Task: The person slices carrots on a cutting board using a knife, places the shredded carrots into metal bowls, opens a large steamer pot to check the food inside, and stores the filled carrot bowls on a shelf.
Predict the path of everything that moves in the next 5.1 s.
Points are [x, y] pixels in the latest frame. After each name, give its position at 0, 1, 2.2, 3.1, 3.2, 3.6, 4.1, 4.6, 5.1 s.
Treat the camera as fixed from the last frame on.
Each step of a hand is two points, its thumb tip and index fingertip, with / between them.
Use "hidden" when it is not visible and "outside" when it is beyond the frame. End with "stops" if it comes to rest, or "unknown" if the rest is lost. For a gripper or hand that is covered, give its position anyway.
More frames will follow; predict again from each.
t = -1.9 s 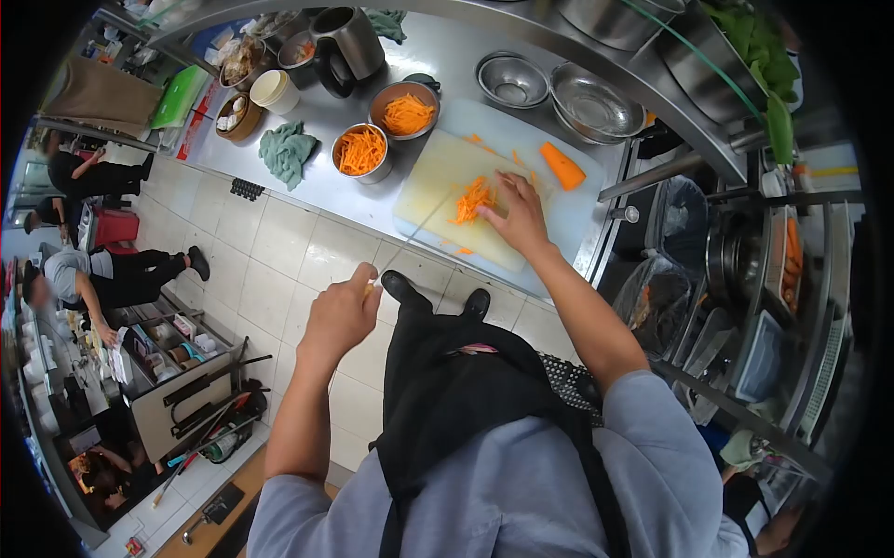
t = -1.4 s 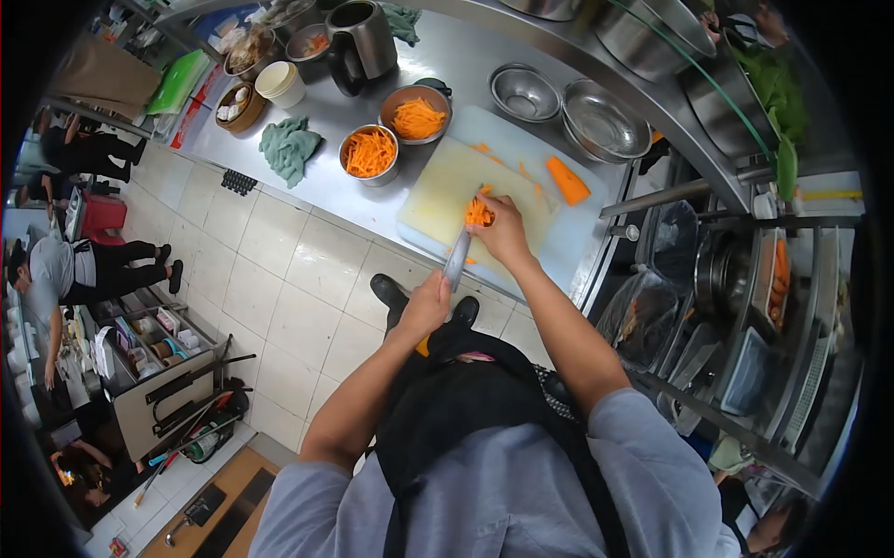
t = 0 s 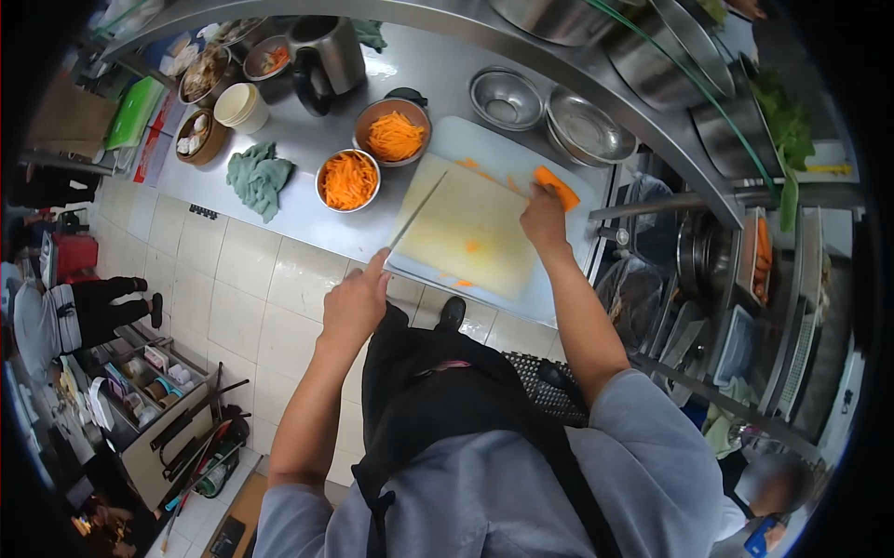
knife with yellow handle: [398, 237] [395, 259] [408, 251] [442, 260] [434, 281] [437, 287] [421, 296] [317, 281] [407, 303]
small bunch of carrot scraps: [474, 247] [474, 247] [474, 247] [474, 247] [474, 247] [472, 254] [457, 227] [364, 166] hidden
left hand: [385, 278]/[381, 253] [385, 301]/[380, 278] [392, 295]/[389, 275] [416, 299]/[418, 276] [412, 307]/[413, 286] [418, 317]/[424, 311] [404, 315]/[413, 309] [309, 313]/[316, 305] [383, 330]/[393, 325]
right hand: [533, 204]/[529, 190] [473, 164]/[465, 161] [488, 171]/[485, 168] [523, 226]/[514, 208] [517, 226]/[507, 207] [480, 261]/[480, 235] [450, 239]/[454, 223] [366, 183]/[366, 167] [465, 298]/[462, 286]

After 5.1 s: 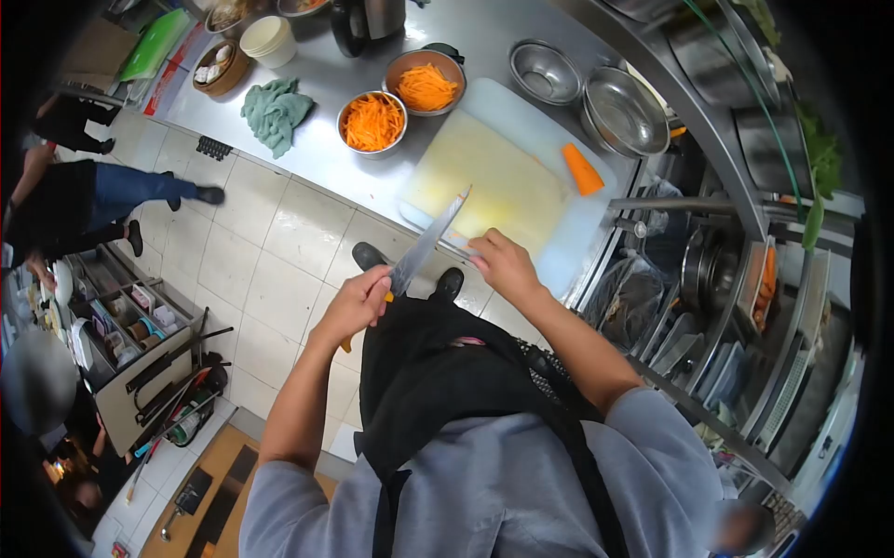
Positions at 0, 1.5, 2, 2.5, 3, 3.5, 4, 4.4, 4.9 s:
knife with yellow handle: [415, 257] [447, 208] [462, 185] stops
shallow steel mixing bowl: [425, 82] [423, 81] [417, 98] [368, 83] [351, 83] [370, 73] [449, 92] [529, 185] [519, 205]
left hand: [386, 282]/[395, 279] [428, 242]/[436, 214] [427, 126]/[445, 88] [390, 125]/[394, 95] [384, 126]/[386, 110] [379, 130]/[381, 118] [385, 129]/[386, 116] [380, 140]/[387, 97] [393, 147]/[412, 113]
right hand: [475, 262]/[474, 248] [454, 90]/[459, 91] [455, 116]/[462, 113] [404, 115]/[407, 103] [389, 122]/[391, 119] [406, 117]/[403, 119] [475, 138]/[477, 133] [533, 220]/[532, 217] [574, 322]/[571, 317]

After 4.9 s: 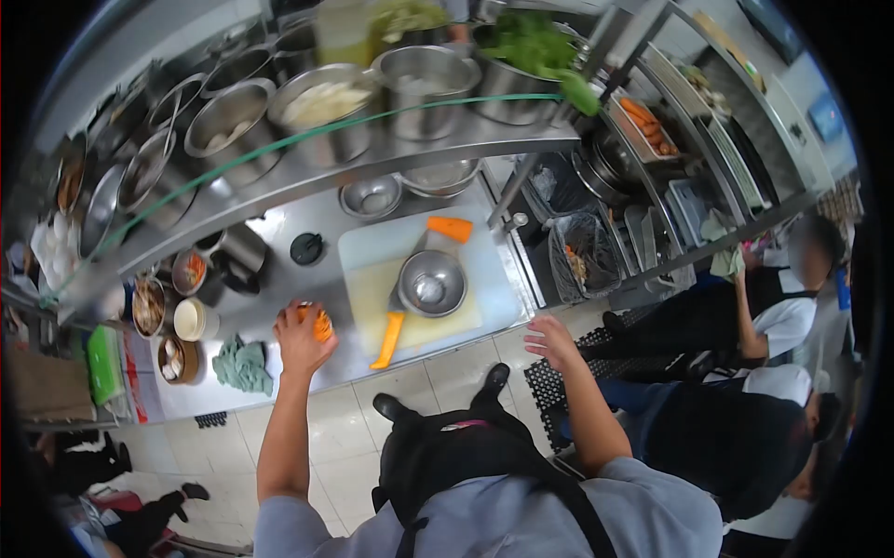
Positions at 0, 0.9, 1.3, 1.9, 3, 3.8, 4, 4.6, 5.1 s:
deep steel container of shredded carrots: [310, 325] [513, 267] [415, 264] [353, 262] [417, 240] [549, 227] [578, 219] [619, 153] [605, 104]
green cleaning cloth: [243, 364] [243, 364] [243, 364] [243, 364] [328, 312] [322, 304] stops
left hand: [331, 333]/[321, 305] [536, 272]/[514, 233] [277, 327]/[275, 335] [288, 294]/[284, 294] [339, 355]/[342, 345] [561, 275]/[576, 226] [585, 258]/[595, 217] [629, 180]/[623, 154] [621, 117]/[610, 89]
right hand: [537, 320]/[535, 318] [529, 260]/[487, 258] [453, 251]/[415, 247] [377, 257]/[360, 243] [456, 235]/[416, 229] [560, 240]/[530, 208] [584, 231]/[559, 203] [624, 160]/[598, 153] [602, 109]/[581, 108]

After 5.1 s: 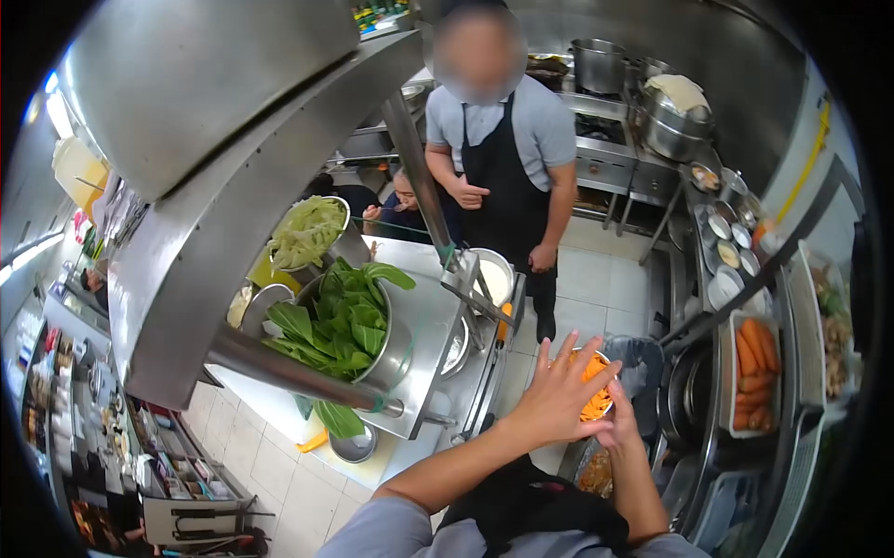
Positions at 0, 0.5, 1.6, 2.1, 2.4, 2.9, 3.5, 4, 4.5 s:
deep steel container of shredded carrots: [590, 388] [573, 321] [393, 224] [357, 197] [353, 233] [361, 256] [371, 279] [386, 286] [378, 285]
left hand: [606, 417]/[616, 367] [593, 329]/[587, 274] [482, 115]/[431, 104] [400, 140]/[349, 141] [392, 175]/[347, 185] [388, 195]/[339, 204] [389, 216]/[329, 235] [388, 217]/[318, 235] [383, 201]/[329, 187]
right hand: [612, 381]/[594, 362] [594, 273]/[571, 279] [381, 251]/[355, 247] [389, 223]/[378, 229] [389, 225]/[379, 233] [388, 221]/[379, 232] [385, 218]/[373, 231] [384, 217]/[375, 230] [380, 206]/[369, 212]

